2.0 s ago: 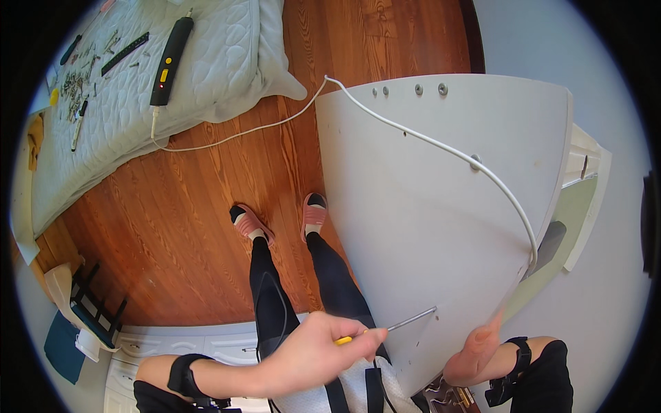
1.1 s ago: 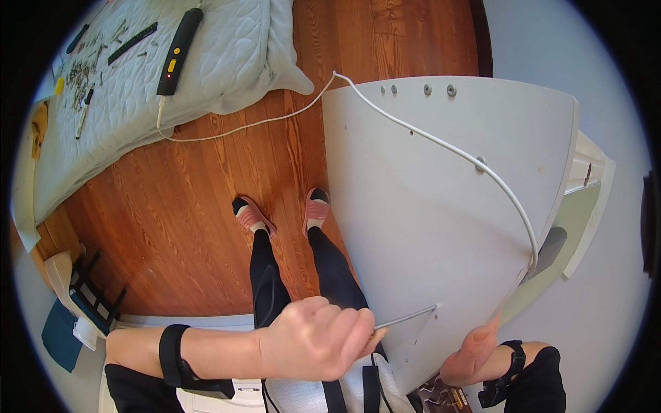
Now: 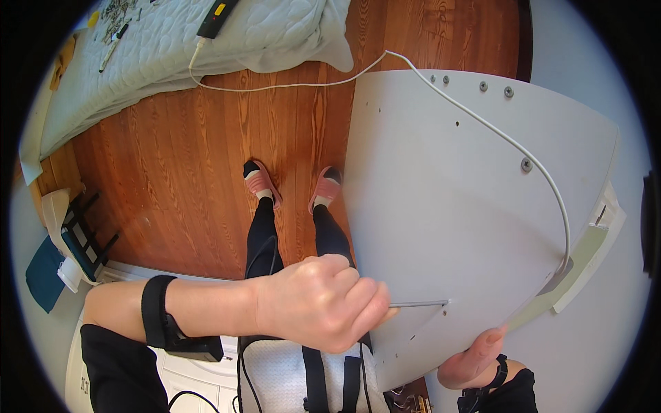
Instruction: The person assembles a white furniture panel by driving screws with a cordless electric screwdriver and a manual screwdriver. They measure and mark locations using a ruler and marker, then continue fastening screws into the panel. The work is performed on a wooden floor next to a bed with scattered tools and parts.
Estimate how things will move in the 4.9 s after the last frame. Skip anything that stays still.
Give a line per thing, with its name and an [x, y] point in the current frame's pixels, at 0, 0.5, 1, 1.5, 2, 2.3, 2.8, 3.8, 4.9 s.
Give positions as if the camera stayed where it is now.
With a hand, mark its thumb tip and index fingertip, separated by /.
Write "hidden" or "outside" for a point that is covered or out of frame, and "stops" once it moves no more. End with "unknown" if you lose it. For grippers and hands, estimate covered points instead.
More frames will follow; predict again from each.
yellow-handled manual screwdriver: [399, 305] [402, 320] [402, 328] [410, 294] [211, 141] [131, 74] outside outside outside
left hand: [385, 304]/[370, 291] [391, 321]/[369, 316] [390, 325]/[367, 319] [403, 285]/[377, 318] [206, 142]/[220, 186] [129, 83]/[137, 78] outside [188, 9]/[192, 3] outside
right hand: [487, 334]/[479, 289] [484, 340]/[483, 291] [486, 345]/[478, 294] [493, 303]/[481, 262] [459, 326]/[479, 288] [288, 285]/[270, 259] [299, 280]/[283, 272] [223, 221]/[220, 205] [222, 238]/[222, 226]

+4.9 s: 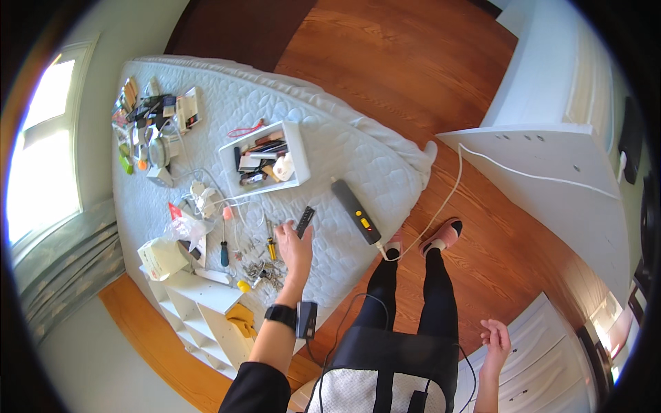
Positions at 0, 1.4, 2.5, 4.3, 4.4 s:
black electric screwdriver with yellow buttons: [356, 212] [243, 314] [562, 309] [562, 286] [562, 286]
left hand: [312, 229]/[298, 223] [297, 366]/[269, 352] [568, 337]/[555, 327] [570, 309]/[554, 301] [570, 309]/[555, 300]
right hand: [495, 326]/[491, 320] [585, 248]/[579, 238] [592, 246]/[584, 241] stops

